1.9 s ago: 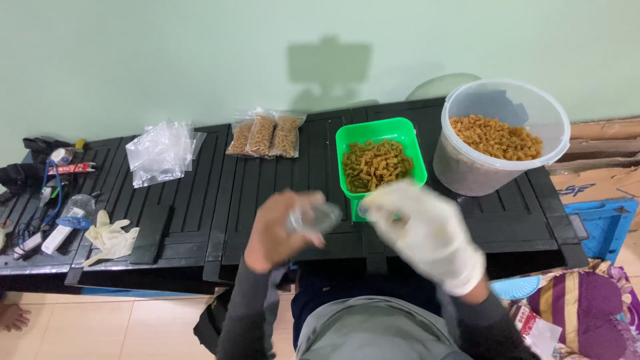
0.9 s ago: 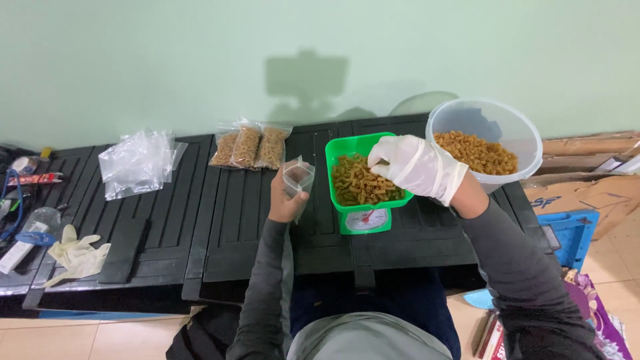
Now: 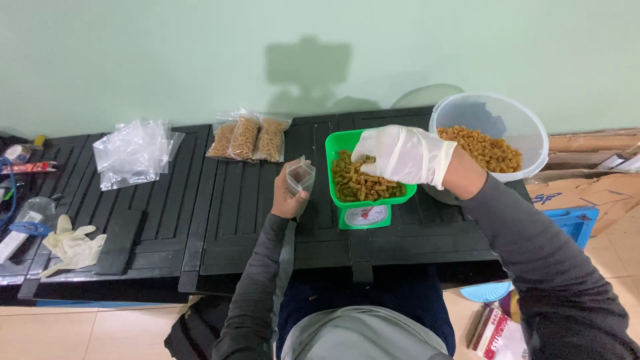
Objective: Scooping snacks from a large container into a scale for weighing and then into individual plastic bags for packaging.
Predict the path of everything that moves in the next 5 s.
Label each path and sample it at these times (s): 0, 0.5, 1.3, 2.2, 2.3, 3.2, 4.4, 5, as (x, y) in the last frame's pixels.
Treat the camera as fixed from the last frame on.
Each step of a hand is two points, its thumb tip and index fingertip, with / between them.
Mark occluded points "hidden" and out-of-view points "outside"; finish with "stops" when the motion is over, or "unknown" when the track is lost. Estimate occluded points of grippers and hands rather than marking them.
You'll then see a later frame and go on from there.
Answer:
small clear plastic bag: (300, 178) (305, 177) (309, 181) (305, 176) (304, 174) (315, 175) stops
left hand: (308, 197)/(308, 161) (315, 197)/(313, 161) (322, 198)/(321, 159) (317, 193)/(314, 160) (314, 190)/(313, 155) (323, 196)/(324, 160) stops
right hand: (361, 167)/(355, 159) (362, 175)/(359, 166) (315, 171)/(318, 168) (367, 168)/(370, 159) (369, 164)/(370, 156) (365, 161)/(363, 155) (323, 150)/(318, 153) (361, 166)/(369, 158)

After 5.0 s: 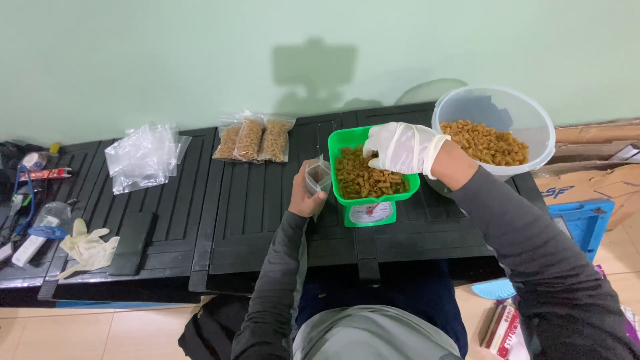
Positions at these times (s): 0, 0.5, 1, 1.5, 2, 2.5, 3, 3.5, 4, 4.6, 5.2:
right hand: (366, 164)/(374, 156) (363, 151)/(363, 149) (318, 167)/(321, 162) (365, 152)/(365, 147) (357, 157)/(356, 151) (360, 156)/(358, 151) (334, 150)/(330, 149) (353, 149)/(352, 148) (362, 166)/(360, 158) (321, 167)/(320, 163) (361, 165)/(363, 157)

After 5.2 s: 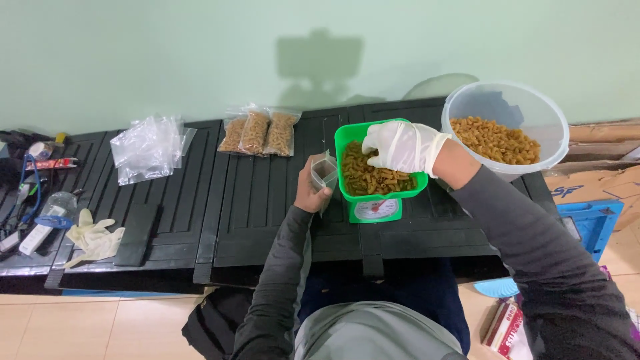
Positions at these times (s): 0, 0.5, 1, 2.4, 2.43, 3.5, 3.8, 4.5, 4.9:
right hand: (367, 160)/(369, 153) (360, 141)/(355, 140) (344, 138)/(338, 143) (341, 139)/(344, 145) (348, 139)/(349, 141) (343, 146)/(343, 142) (333, 143)/(326, 147) (372, 160)/(373, 152) (366, 146)/(366, 142)

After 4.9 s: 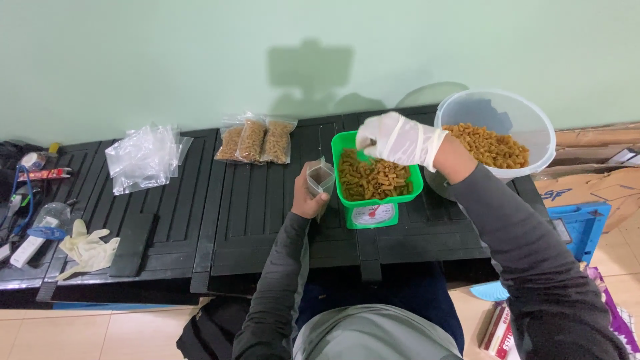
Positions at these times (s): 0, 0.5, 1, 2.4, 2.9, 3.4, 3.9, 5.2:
right hand: (362, 151)/(361, 148) (328, 150)/(325, 152) (361, 164)/(361, 160) (360, 168)/(360, 163) (337, 154)/(331, 154) (364, 146)/(360, 143) (362, 165)/(364, 158) (360, 162)/(367, 158)

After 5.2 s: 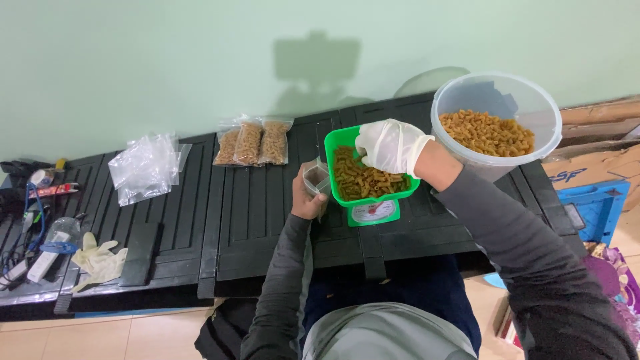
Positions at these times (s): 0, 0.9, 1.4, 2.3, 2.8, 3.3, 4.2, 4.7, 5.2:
right hand: (357, 159)/(364, 153) (336, 149)/(335, 143) (345, 142)/(341, 144) (332, 146)/(328, 145) (337, 138)/(333, 142) (360, 162)/(360, 157) (319, 141)/(313, 143) (354, 161)/(350, 151) (353, 160)/(354, 151)

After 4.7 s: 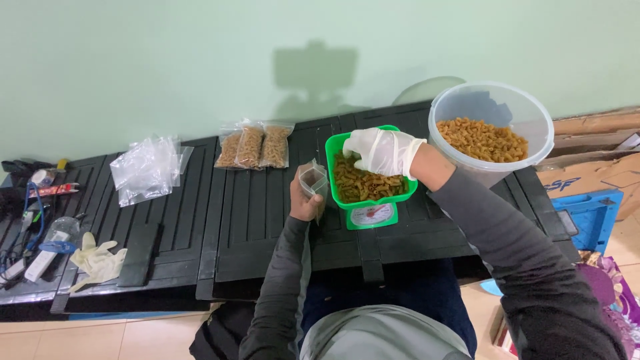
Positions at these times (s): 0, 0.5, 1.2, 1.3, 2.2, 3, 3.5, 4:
right hand: (353, 165)/(349, 155) (353, 164)/(353, 156) (348, 147)/(340, 141) (343, 145)/(334, 139) (357, 155)/(351, 153) (317, 161)/(315, 158) (359, 152)/(360, 145) (354, 162)/(355, 159)

